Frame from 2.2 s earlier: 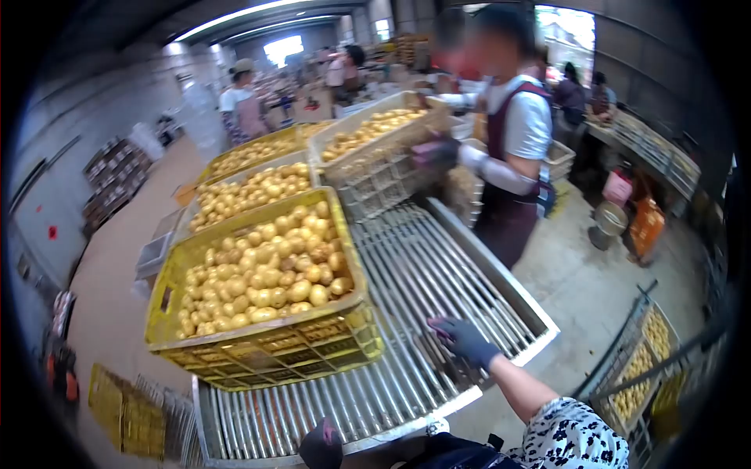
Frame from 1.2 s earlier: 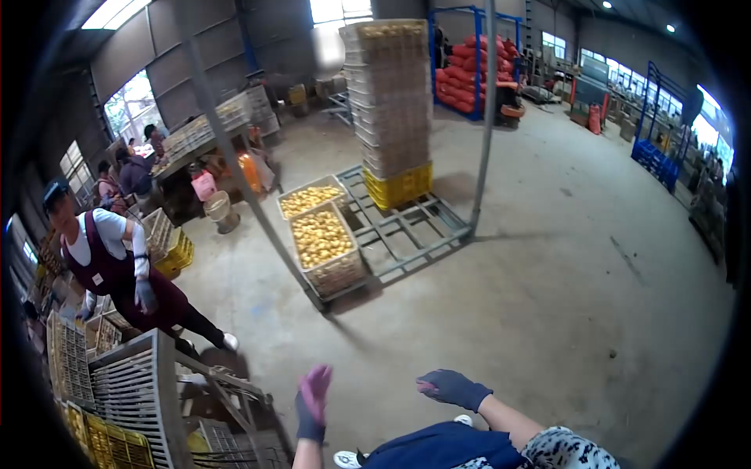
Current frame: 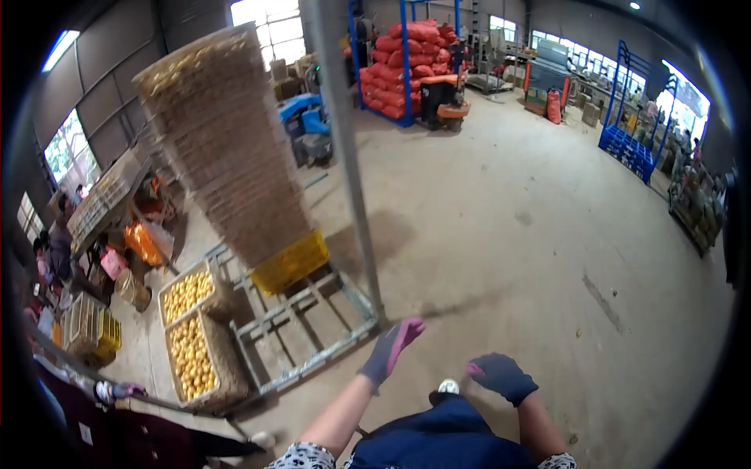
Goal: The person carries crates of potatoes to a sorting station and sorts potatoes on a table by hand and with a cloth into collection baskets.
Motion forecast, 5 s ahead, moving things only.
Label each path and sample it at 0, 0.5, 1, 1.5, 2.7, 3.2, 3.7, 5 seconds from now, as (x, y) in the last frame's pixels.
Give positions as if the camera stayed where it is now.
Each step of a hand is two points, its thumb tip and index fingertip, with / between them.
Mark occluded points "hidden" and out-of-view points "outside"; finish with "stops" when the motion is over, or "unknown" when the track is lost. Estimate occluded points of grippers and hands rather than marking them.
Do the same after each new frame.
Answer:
white plastic crate of potatoes: (203, 82) (203, 82) (203, 82) (196, 83) hidden (205, 72) (205, 66) (311, 211)
left hand: (401, 322)/(419, 321) (400, 224)/(397, 221) (332, 145)/(323, 148) (260, 72)/(245, 60) unknown
right hand: (467, 377)/(472, 367) (410, 193)/(400, 190) (345, 105)/(335, 105) (251, 31)/(254, 15) unknown

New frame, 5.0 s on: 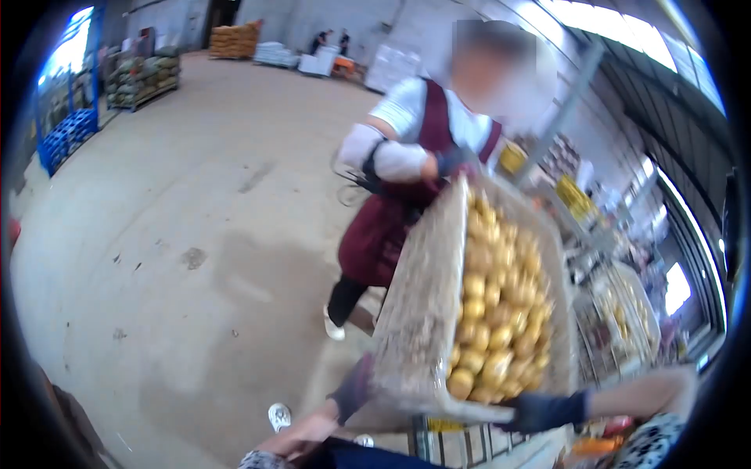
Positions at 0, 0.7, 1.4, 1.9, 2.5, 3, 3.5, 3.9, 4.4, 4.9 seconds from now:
white plastic crate of potatoes: (479, 299) (433, 262) (437, 282) (439, 279) (451, 251) (475, 249) (503, 242) (528, 241) (562, 199) (570, 200)
left hand: (365, 355)/(383, 361) (365, 286)/(359, 302) (355, 291)/(357, 302) (356, 293)/(358, 299) (382, 268)/(380, 273) (421, 258)/(418, 264) (457, 254)/(452, 258) (485, 248)/(482, 250) (537, 219)/(534, 225) (552, 195)/(554, 196)
right hand: (492, 430)/(483, 414) (408, 340)/(402, 335) (399, 334)/(394, 330) (391, 317)/(390, 314) (395, 244)/(397, 251) (431, 239)/(432, 247) (463, 226)/(462, 232) (493, 228)/(492, 233) (541, 204)/(542, 210) (561, 200)/(559, 206)

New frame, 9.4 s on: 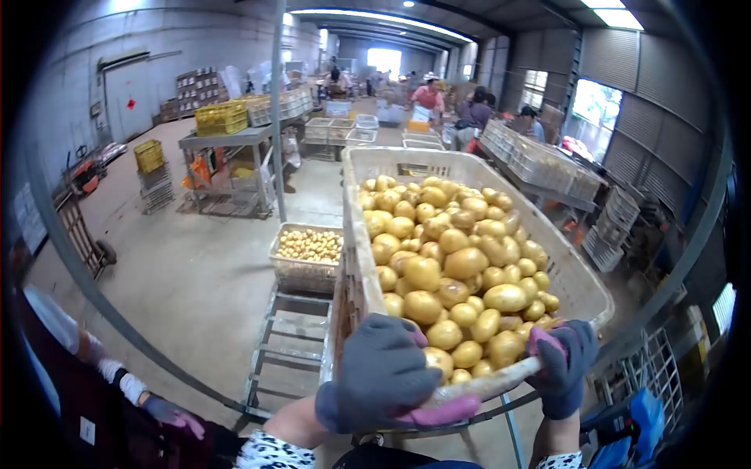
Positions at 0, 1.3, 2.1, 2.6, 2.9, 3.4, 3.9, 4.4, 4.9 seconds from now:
white plastic crate of potatoes: (460, 276) (448, 322) outside outside (242, 459) (224, 379) (213, 351) (209, 292) (228, 237)
left hand: (434, 390)/(433, 379) outside/(372, 465) outside outside outside (199, 436)/(203, 439) (178, 396)/(185, 401) (171, 319)/(172, 325) (185, 254)/(186, 261)
right hand: (522, 346)/(526, 327) (595, 429)/(580, 432) outside outside outside (223, 440)/(232, 434) (183, 394)/(190, 396) (160, 308)/(166, 311) (176, 248)/(182, 252)

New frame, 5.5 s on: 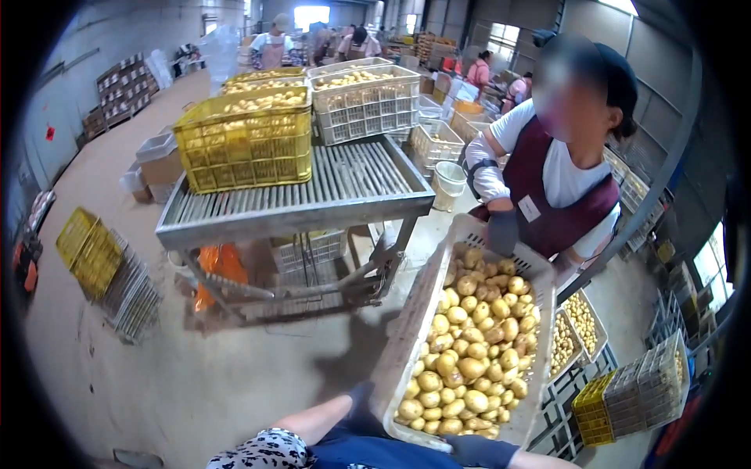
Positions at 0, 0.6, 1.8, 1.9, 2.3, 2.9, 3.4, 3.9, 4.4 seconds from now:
white plastic crate of potatoes: (467, 342) (467, 198) (389, 120) stops
left hand: (370, 382)/(375, 383) (348, 192)/(359, 198) unknown
right hand: (444, 457)/(439, 447) (395, 158)/(413, 168) unknown

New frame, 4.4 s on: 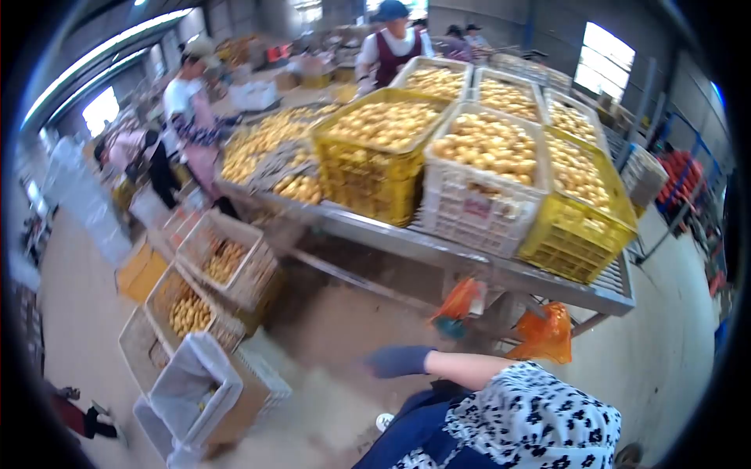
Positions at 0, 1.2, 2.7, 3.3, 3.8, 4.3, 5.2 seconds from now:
grey cloth: (279, 164) (279, 164) (304, 106) (304, 108) (304, 108) (304, 108) hidden
left hand: (341, 417)/(343, 415) (267, 183)/(258, 169) (260, 138)/(262, 132) (248, 170)/(241, 162) (240, 176)/(238, 171) (243, 179)/(241, 174) (197, 220)/(201, 225)
right hand: (373, 374)/(375, 370) (286, 186)/(298, 170) (299, 86)/(312, 72) (306, 68)/(311, 58) (279, 143)/(284, 128) (276, 176)/(279, 165) (188, 222)/(183, 220)

